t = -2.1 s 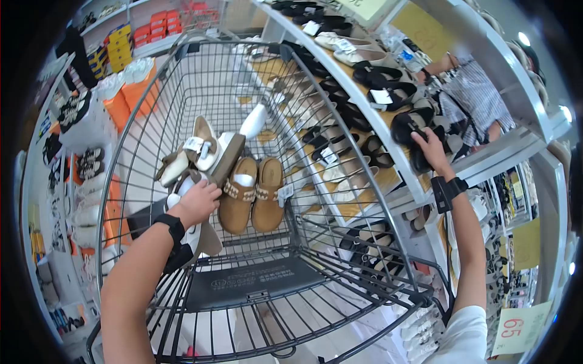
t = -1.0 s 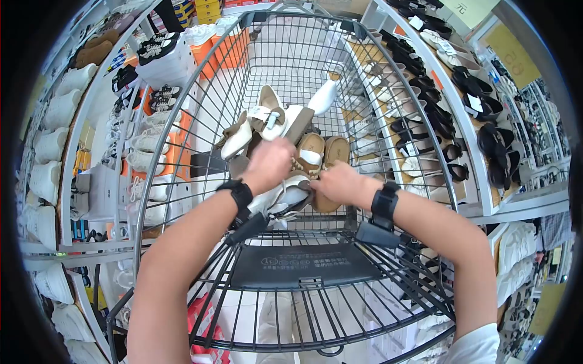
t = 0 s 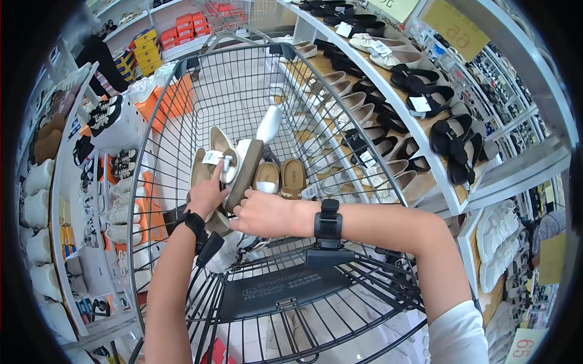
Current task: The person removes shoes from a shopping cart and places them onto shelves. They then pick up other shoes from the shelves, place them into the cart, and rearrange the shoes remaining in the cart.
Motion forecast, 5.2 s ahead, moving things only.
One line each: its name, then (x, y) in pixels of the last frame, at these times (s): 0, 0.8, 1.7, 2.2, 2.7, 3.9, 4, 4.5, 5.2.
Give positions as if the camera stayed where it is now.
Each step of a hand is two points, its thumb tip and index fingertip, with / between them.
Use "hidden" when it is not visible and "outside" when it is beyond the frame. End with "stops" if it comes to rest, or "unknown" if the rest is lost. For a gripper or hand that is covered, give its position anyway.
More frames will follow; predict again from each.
gray wire shopping cart: (260, 200) (260, 200) (260, 200) (260, 200) (260, 200) (260, 200) (260, 200) (276, 177) (267, 157)
pair of cream flats with brown bows: (213, 162) (211, 138) (205, 138) (206, 145) (214, 124) (253, 154) (254, 154) (258, 148) (248, 123)
white sneaker with brown sole: (233, 246) (228, 203) (218, 185) stops
left hand: (227, 192)/(219, 162) (221, 167)/(219, 152) (219, 137)/(212, 132) (221, 154)/(215, 159) (242, 136)/(231, 131) (176, 61)/(173, 48) (162, 64)/(148, 53) (171, 82)/(162, 92) (171, 66)/(166, 74)
right hand: (251, 223)/(247, 221) (247, 182)/(245, 180) (249, 162)/(252, 157) (251, 159)/(251, 155) (249, 134)/(242, 122) (264, 183)/(254, 161) (265, 181)/(255, 161) (277, 173)/(257, 161) (260, 146)/(246, 133)

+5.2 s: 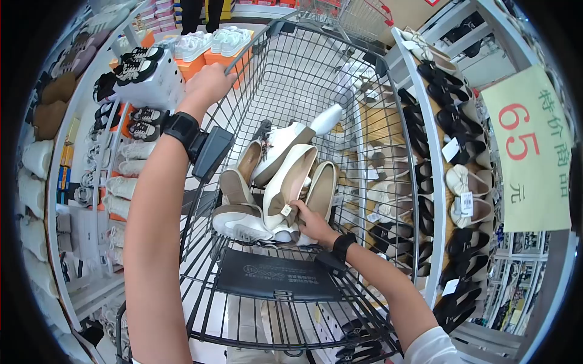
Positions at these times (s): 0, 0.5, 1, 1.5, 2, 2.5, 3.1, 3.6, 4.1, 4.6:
gray wire shopping cart: (296, 187) (283, 127) (268, 95) (261, 84) (258, 86) (253, 99) (248, 106) (248, 107) (259, 91) (245, 88)
pair of cream flats with brown bows: (301, 193) (298, 134) (446, 102) (394, 141) (383, 137) (379, 143) (381, 147) (385, 138) (381, 132) (381, 132)
left hand: (234, 75)/(223, 80) (236, 39)/(228, 42) (218, 23)/(213, 29) (202, 17)/(196, 18) (163, 56)/(173, 27) (157, 58)/(170, 27) (153, 60)/(164, 32) (156, 58)/(167, 31) (166, 56)/(172, 28) (176, 44)/(172, 30)
right hand: (301, 224)/(293, 203) (290, 107)/(294, 110) (424, 54)/(419, 36) (392, 121)/(398, 118) (375, 124)/(383, 124) (373, 140)/(382, 127) (370, 134)/(375, 134) (370, 125)/(378, 114) (336, 74)/(332, 71) (330, 59)/(343, 39)

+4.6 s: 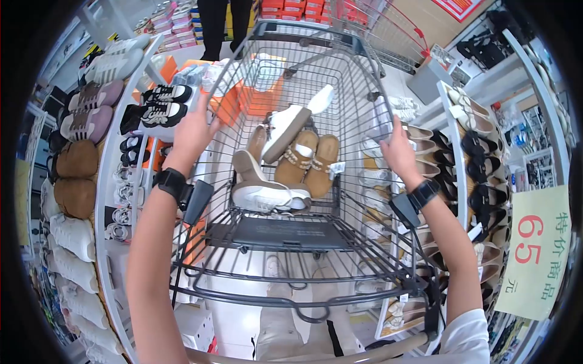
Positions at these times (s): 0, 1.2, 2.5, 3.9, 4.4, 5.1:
gray wire shopping cart: (296, 162) (266, 189) (286, 170) (288, 166) (285, 168) (280, 167)
pair of cream flats with buckles: (251, 157) (251, 157) (251, 157) (273, 155) (267, 166) (265, 175)
white sneaker with brown sole: (270, 197) hidden (339, 124) (340, 133) stops
left hand: (214, 120)/(205, 99) (216, 121)/(218, 117) (230, 115)/(221, 105) stops
right hand: (384, 139)/(398, 115) (351, 174)/(335, 154) (332, 153)/(332, 146) (279, 167)/(289, 149) (262, 194)/(254, 169) (248, 197)/(258, 194)

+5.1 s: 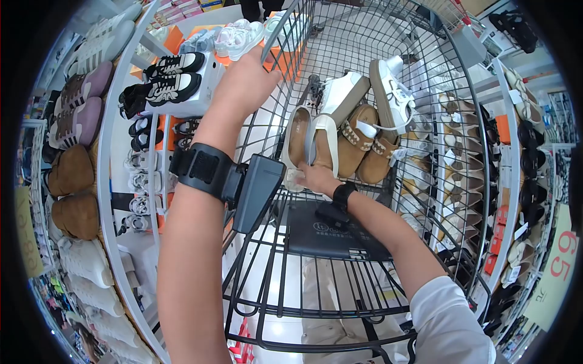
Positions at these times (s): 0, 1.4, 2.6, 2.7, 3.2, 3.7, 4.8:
gray wire shopping cart: (353, 150) (376, 165) (384, 191) (380, 203) (367, 268) (360, 329) outside
pair of cream flats with buckles: (310, 148) (319, 185) (393, 231) (386, 247) (375, 310) (361, 358) outside
left hand: (275, 73)/(264, 59) (283, 80)/(275, 67) (286, 106)/(264, 101) (285, 128)/(263, 121) (300, 247)/(272, 243) (316, 335)/(300, 338) outside
right hand: (294, 178)/(305, 174) (299, 183)/(312, 197) (374, 227)/(372, 219) (369, 244)/(368, 235) (365, 301)/(367, 293) (357, 345)/(365, 338) outside

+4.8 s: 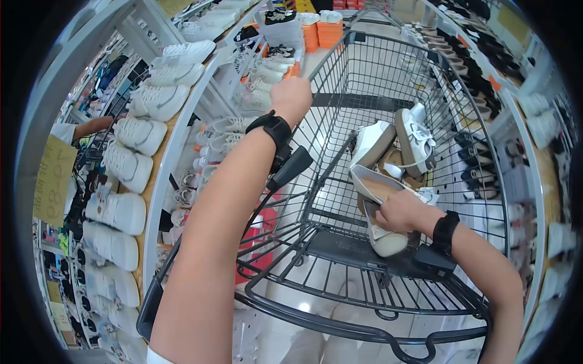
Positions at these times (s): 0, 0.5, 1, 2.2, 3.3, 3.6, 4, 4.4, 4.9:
gray wire shopping cart: (383, 180) (352, 306) (346, 359) outside outside outside outside stops
pair of cream flats with buckles: (387, 208) (353, 323) outside hidden hidden hidden hidden hidden hidden
left hand: (301, 94)/(300, 94) (247, 218)/(246, 212) (232, 327)/(220, 317) outside outside outside outside stops
right hand: (380, 216)/(394, 219) (341, 338)/(356, 334) outside unknown

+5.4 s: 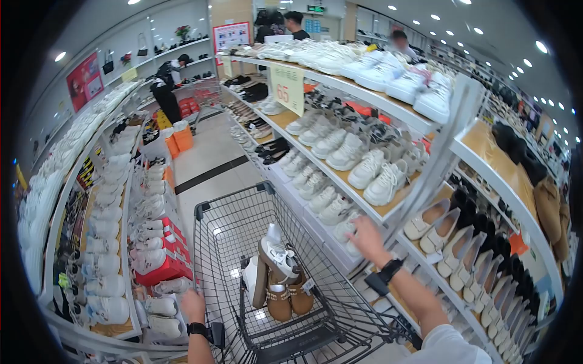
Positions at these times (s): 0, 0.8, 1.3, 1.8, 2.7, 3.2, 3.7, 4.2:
gray wire shopping cart: (273, 278) (247, 270) (249, 255) (257, 233) (241, 210) (237, 204) (240, 199) (242, 199)
left hand: (199, 293)/(194, 295) (192, 277)/(189, 280) (191, 261)/(188, 264) (193, 248)/(189, 250) (192, 223)/(189, 227) (192, 216)/(189, 222) stops
right hand: (348, 236)/(355, 222) (301, 234)/(307, 233) (299, 225)/(304, 223) (296, 206)/(298, 205) (287, 189)/(290, 186) (284, 185)/(285, 180) (285, 185)/(284, 179) (281, 183)/(281, 176)

